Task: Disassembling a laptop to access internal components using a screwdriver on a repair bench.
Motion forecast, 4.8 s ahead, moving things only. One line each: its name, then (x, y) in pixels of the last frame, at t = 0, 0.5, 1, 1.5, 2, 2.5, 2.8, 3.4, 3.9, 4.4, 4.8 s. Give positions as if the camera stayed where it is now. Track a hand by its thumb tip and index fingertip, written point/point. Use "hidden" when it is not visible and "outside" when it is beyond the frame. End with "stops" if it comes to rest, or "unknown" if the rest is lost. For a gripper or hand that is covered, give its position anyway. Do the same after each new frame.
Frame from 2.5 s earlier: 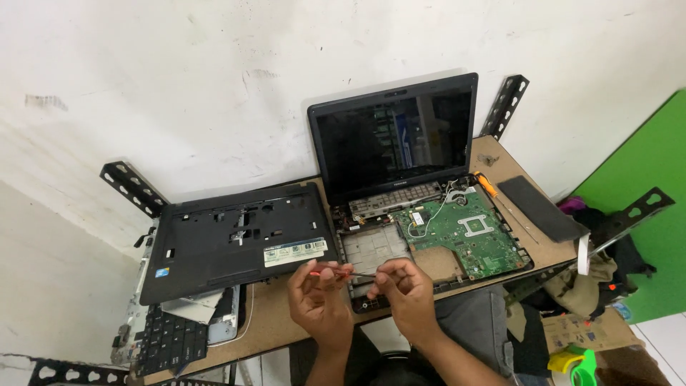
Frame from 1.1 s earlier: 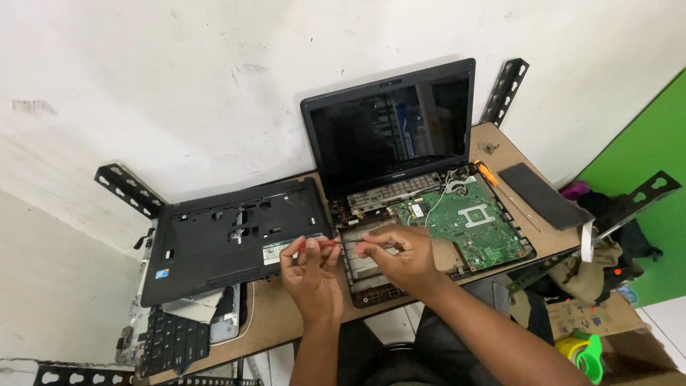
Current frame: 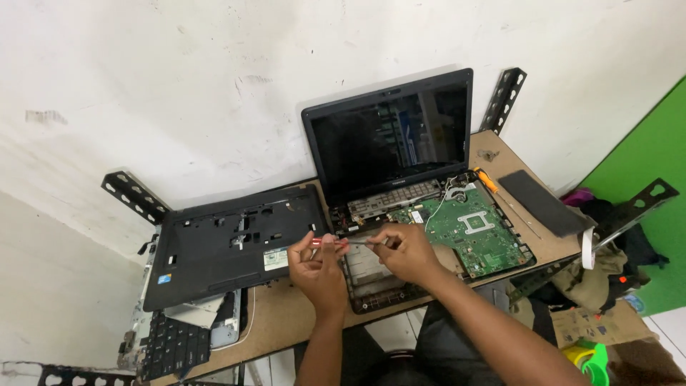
red-handled screwdriver: (341, 243) (331, 242) (324, 250) (323, 259) (328, 262) (329, 262) (329, 262) (332, 261) (340, 262) (345, 263) (346, 264)
left hand: (328, 238)/(316, 233) (315, 238)/(301, 236) (309, 246)/(299, 245) (310, 257)/(297, 255) (314, 258)/(304, 258) (315, 259)/(304, 259) (314, 259)/(303, 257) (314, 259)/(306, 259) (325, 260)/(320, 261) (329, 262)/(323, 262) (331, 262)/(324, 263)
right hand: (370, 245)/(366, 247) (376, 244)/(373, 242) (382, 251)/(373, 264) (383, 256)/(372, 265) (373, 255)/(364, 257) (379, 252)/(386, 252) (376, 257)/(378, 256) (377, 253)/(375, 251) (378, 257)/(376, 254) (381, 258)/(381, 256) (384, 257)/(383, 257)

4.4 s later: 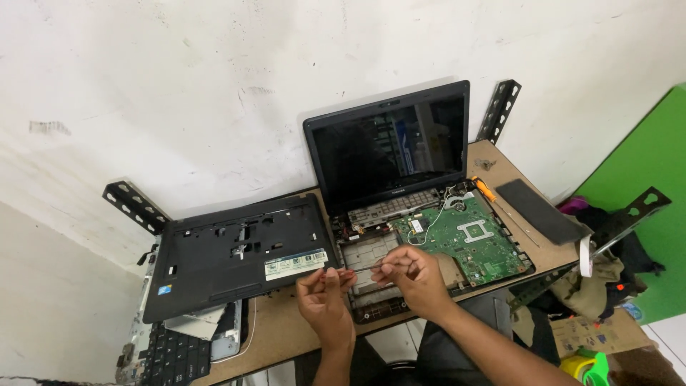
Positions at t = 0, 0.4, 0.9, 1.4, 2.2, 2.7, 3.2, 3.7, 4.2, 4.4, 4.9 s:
red-handled screwdriver: (346, 273) (347, 275) (352, 275) (358, 274) (395, 263) (463, 216) (485, 217) stops
left hand: (331, 272)/(324, 272) (333, 272)/(325, 273) (339, 274)/(330, 276) (345, 273)/(335, 275) (393, 262)/(388, 261) (474, 211)/(466, 211) (499, 220)/(485, 223) (493, 228)/(476, 227) stops
right hand: (383, 268)/(382, 266) (385, 268)/(384, 267) (388, 267)/(388, 264) (397, 270)/(394, 267) (435, 264)/(434, 262) (485, 224)/(486, 224) (475, 247)/(483, 245) (474, 250)/(485, 251) (474, 250)/(486, 253) (478, 252)/(490, 256) (478, 252)/(494, 256)

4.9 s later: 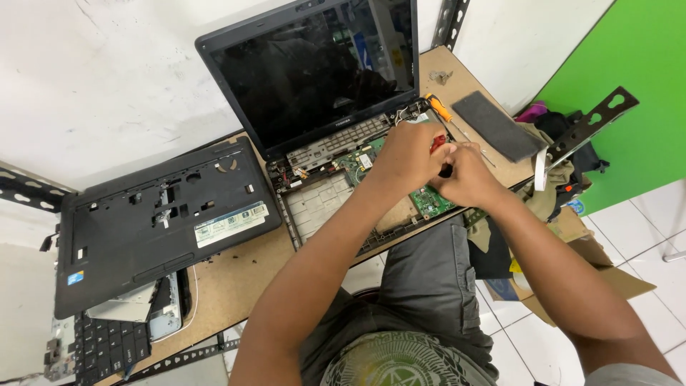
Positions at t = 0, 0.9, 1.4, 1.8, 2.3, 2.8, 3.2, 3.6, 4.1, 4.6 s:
red-handled screwdriver: (438, 144) (419, 135) (388, 137) (388, 135) (397, 144) (400, 145) (401, 144) (402, 144) stops
left hand: (447, 148)/(431, 154) (435, 134)/(421, 142) (390, 120)/(387, 123) (389, 126)/(386, 115) (389, 131)/(391, 126) (389, 133)/(389, 129) (393, 134)/(392, 132) (395, 134)/(395, 131) (399, 136)/(399, 132) (400, 139)/(400, 135)
right hand: (433, 177)/(449, 180) (425, 178)/(431, 174) (441, 165)/(434, 160) (423, 175)/(430, 172) (429, 164)/(425, 153) (436, 154)/(437, 148) (440, 153)/(441, 147) (441, 151)/(441, 148) stops

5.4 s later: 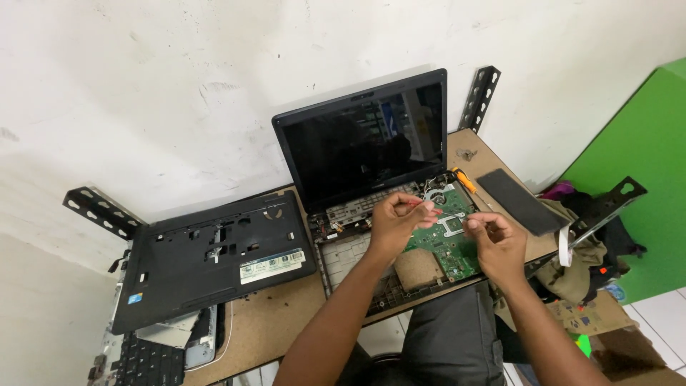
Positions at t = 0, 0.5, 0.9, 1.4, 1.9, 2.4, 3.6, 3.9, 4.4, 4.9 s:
red-handled screwdriver: (435, 211) (429, 208) (424, 208) (423, 206) (446, 206) (457, 204) (425, 213) (415, 232) (415, 225) (422, 219)
left hand: (433, 204)/(425, 201) (426, 200)/(427, 202) (425, 198)/(423, 201) (431, 198)/(426, 203) (451, 210)/(446, 214) (463, 208)/(455, 212) (432, 216)/(423, 219) (421, 234)/(415, 238) (423, 224)/(421, 232) (425, 204)/(426, 209)
right hand: (469, 218)/(468, 217) (464, 219)/(464, 216) (455, 223)/(455, 220) (445, 227)/(447, 222) (446, 241)/(448, 237) (445, 243)/(460, 244) (452, 240)/(451, 233) (456, 238)/(465, 238) (449, 245)/(460, 247) (446, 254)/(440, 244)

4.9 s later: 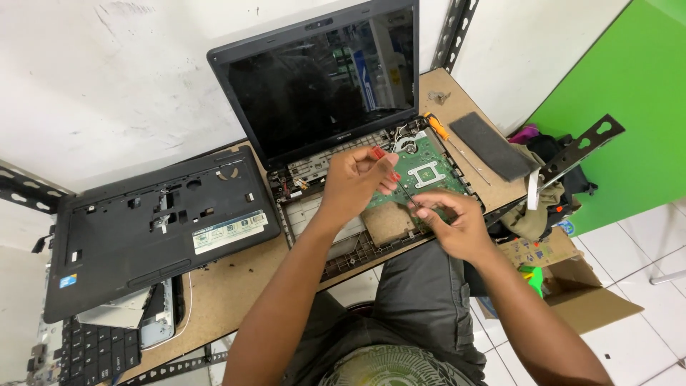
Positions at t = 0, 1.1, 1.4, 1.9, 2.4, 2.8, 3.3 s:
red-handled screwdriver: (393, 174) (398, 174) (398, 179) (397, 181) (395, 183) (389, 183) (404, 158)
left hand: (396, 157)/(397, 162) (391, 170)/(395, 160) (390, 176)/(395, 167) (390, 178)/(396, 169) (383, 180)/(390, 171) (376, 181)/(384, 172) (405, 158)/(407, 143)
right hand: (419, 209)/(412, 199) (447, 181)/(437, 178) (448, 180)/(439, 174) (446, 180)/(436, 176) (444, 180)/(432, 177) (446, 179)/(425, 174) (446, 180)/(437, 176)

